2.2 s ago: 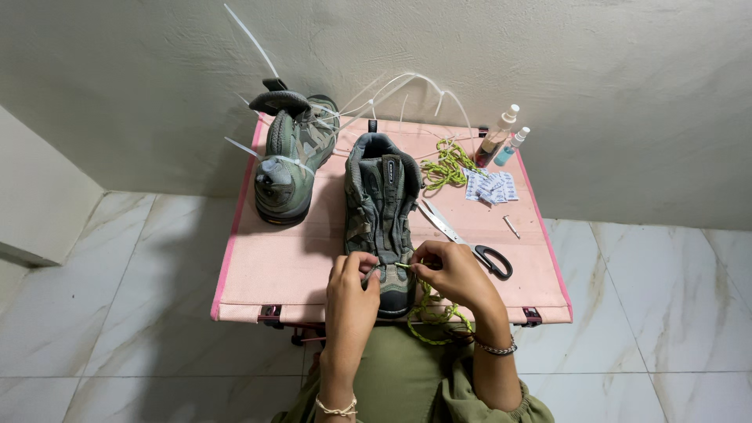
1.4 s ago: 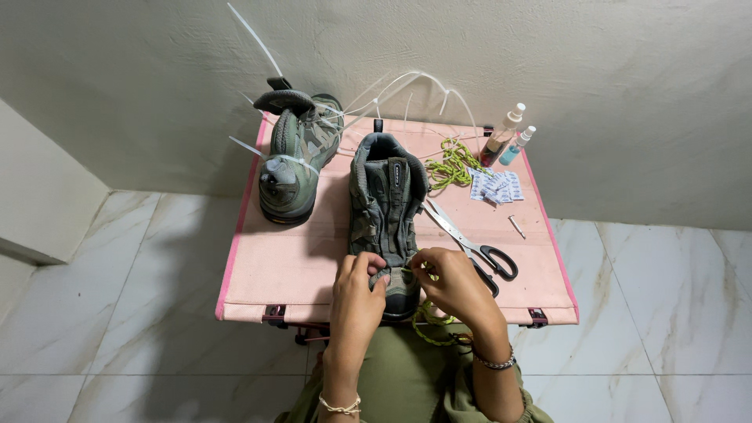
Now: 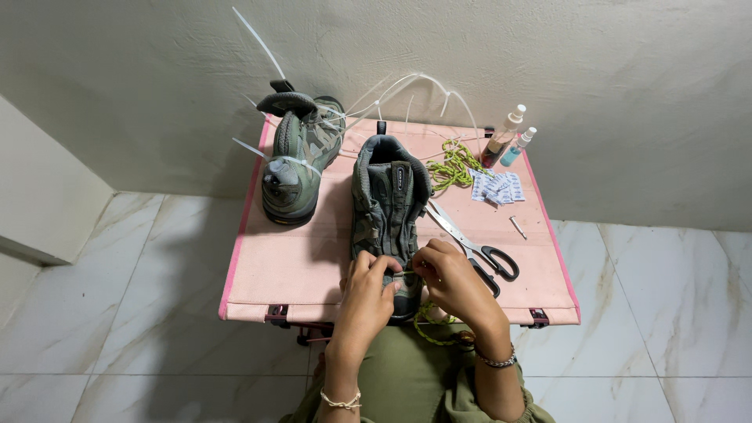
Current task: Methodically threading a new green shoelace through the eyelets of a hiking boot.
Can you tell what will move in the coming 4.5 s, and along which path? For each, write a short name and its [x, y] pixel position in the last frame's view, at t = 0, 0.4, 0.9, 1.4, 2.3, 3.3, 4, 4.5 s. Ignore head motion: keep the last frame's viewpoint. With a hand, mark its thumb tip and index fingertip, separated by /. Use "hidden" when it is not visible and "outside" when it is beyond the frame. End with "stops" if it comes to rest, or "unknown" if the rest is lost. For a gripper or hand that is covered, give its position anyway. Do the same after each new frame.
left hand: [398, 285]/[397, 273] [398, 287]/[396, 271] [400, 285]/[396, 272] [400, 286]/[392, 269] [390, 280]/[389, 275] [396, 271]/[386, 275] [395, 270]/[383, 275] [399, 269]/[379, 275]
right hand: [420, 268]/[417, 272] [416, 275]/[411, 274] [410, 276]/[405, 271] [418, 273]/[413, 270] [408, 276]/[405, 272] [406, 282]/[402, 269] stops

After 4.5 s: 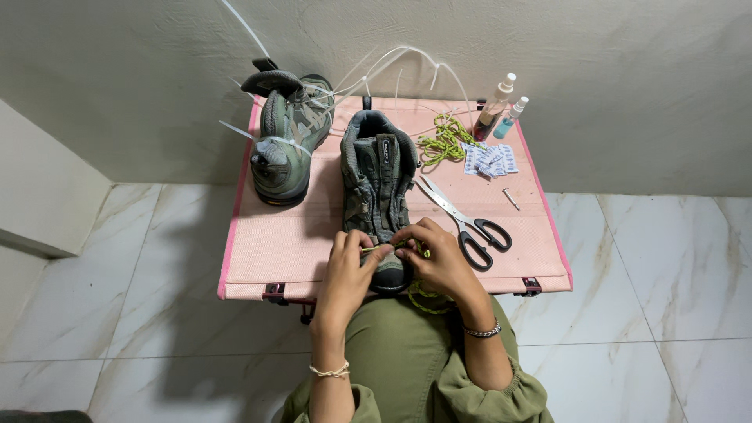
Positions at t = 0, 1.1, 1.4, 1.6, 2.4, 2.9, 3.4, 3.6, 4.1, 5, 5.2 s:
green shoelace: [424, 298] [420, 296] [420, 298] [420, 298] [421, 296] [422, 293] [421, 295] [421, 295] [422, 296] [420, 282] [421, 275]
left hand: [388, 243]/[369, 250] [360, 220]/[360, 245] [356, 223]/[356, 242] [378, 258]/[373, 226] [342, 243]/[341, 253] [391, 245]/[390, 226] [378, 249]/[372, 245] [376, 245]/[376, 244] [392, 250]/[374, 224] [382, 248]/[378, 247] [367, 241]/[369, 245]
right hand: [398, 252]/[393, 239] [399, 259]/[395, 245] [398, 259]/[392, 245] [391, 258]/[388, 242] [391, 264]/[392, 246] [404, 248]/[402, 227] [398, 247]/[399, 228] [396, 251]/[405, 226] [400, 251]/[402, 211] [423, 223]/[401, 234] [433, 215]/[411, 225]

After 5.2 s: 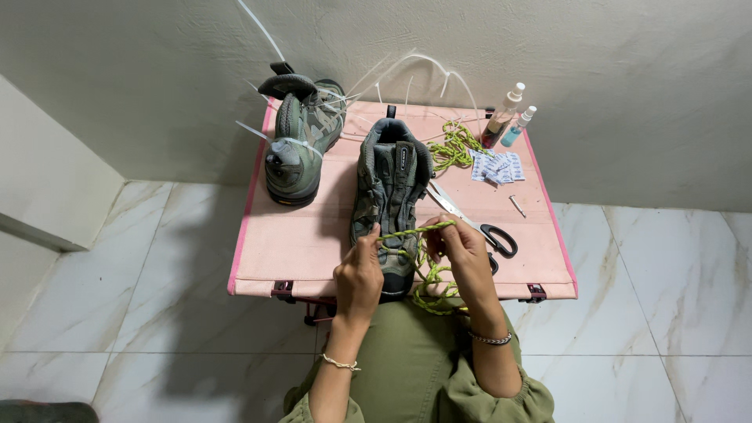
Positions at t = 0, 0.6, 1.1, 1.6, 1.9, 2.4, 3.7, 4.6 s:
green shoelace: [430, 276] [401, 268] [410, 280] [405, 252] [409, 271] [406, 292] [409, 308] [402, 310]
left hand: [377, 242]/[379, 246] [396, 258]/[380, 227] [385, 258]/[383, 251] [352, 234]/[350, 229] [387, 250]/[377, 244] [383, 239]/[385, 238] [391, 255]/[372, 229] [394, 259]/[387, 226]
right hand: [443, 218]/[422, 227] [390, 263]/[381, 240] [386, 253]/[383, 248] [409, 243]/[410, 240] [406, 243]/[407, 241] [383, 258]/[381, 245] [388, 243]/[382, 246] [380, 255]/[378, 250]

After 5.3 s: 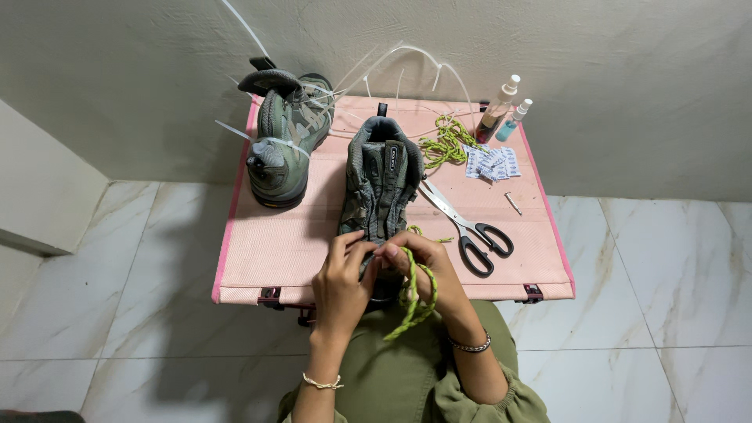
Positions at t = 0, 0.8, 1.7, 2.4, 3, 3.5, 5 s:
green shoelace: [414, 300] [418, 246] [415, 247] [400, 253] [402, 242] [352, 209] [316, 249]
grey-green hiking boot without zip ties: [380, 202] [379, 205] [378, 207] [377, 207] [378, 205] [380, 205] [404, 200]
left hand: [380, 258]/[376, 250] [368, 247]/[362, 251] [385, 252]/[363, 253] [363, 257]/[333, 215] [403, 238]/[399, 245] [358, 212]/[360, 199] [230, 236]/[237, 209]
right hand: [385, 243]/[379, 256] [458, 212]/[446, 215] [495, 206]/[487, 202] [405, 263]/[409, 251] [428, 236]/[445, 205] [361, 275]/[355, 259] [364, 291]/[353, 261]

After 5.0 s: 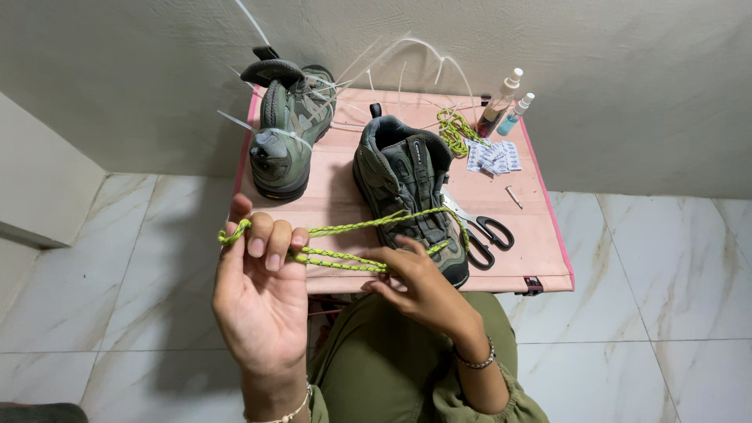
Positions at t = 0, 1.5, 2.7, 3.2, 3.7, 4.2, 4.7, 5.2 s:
green shoelace: [323, 243] [402, 268] [388, 237] [378, 239] [367, 254] [382, 243] [390, 228] [384, 226]
left hand: [237, 230]/[244, 203] [322, 218]/[348, 205] [320, 232]/[311, 199] [269, 234]/[257, 202] [440, 266]/[434, 252] [417, 236]/[419, 245] [435, 255]/[418, 254] [392, 235]/[392, 247]
right hand: [369, 286]/[358, 257] [507, 212]/[495, 222] [532, 214]/[514, 211] [468, 222]/[447, 198] [455, 224]/[453, 183] [474, 232]/[457, 212] [446, 250]/[444, 234] [444, 245]/[445, 235]

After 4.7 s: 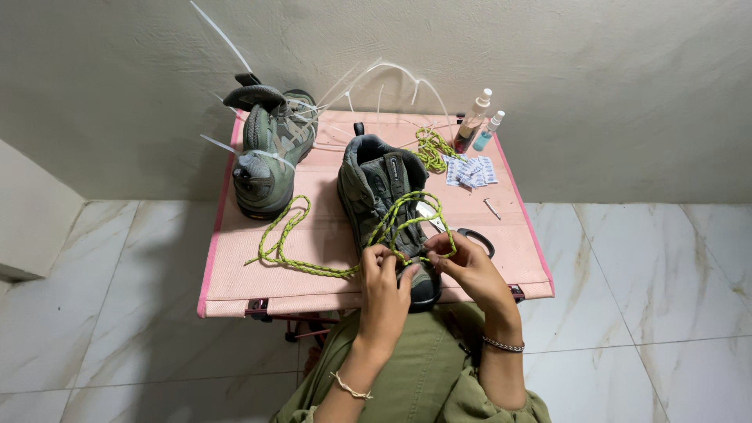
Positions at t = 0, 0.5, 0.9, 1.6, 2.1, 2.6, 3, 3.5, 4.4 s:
green shoelace: [374, 241] [368, 239] [375, 237] [374, 238] [367, 242] [370, 242] [366, 240] [352, 238] [310, 241]
grey-green hiking boot without zip ties: [387, 215] [388, 216] [388, 216] [388, 216] [388, 216] [388, 216] [388, 216] [388, 211] [405, 208]
left hand: [418, 265]/[402, 264] [376, 247]/[376, 259] [408, 262]/[399, 262] [411, 259]/[398, 261] [394, 257]/[384, 258] [410, 265]/[392, 260] [416, 263]/[408, 257] [360, 244]/[378, 254] [317, 244]/[334, 234]
right hand: [429, 260]/[426, 244] [426, 255]/[427, 245] [428, 252]/[431, 255] [428, 254]/[430, 249] [431, 247]/[436, 255] [432, 245]/[435, 250] [428, 252]/[427, 255] [407, 261]/[408, 268] [447, 232]/[438, 221]

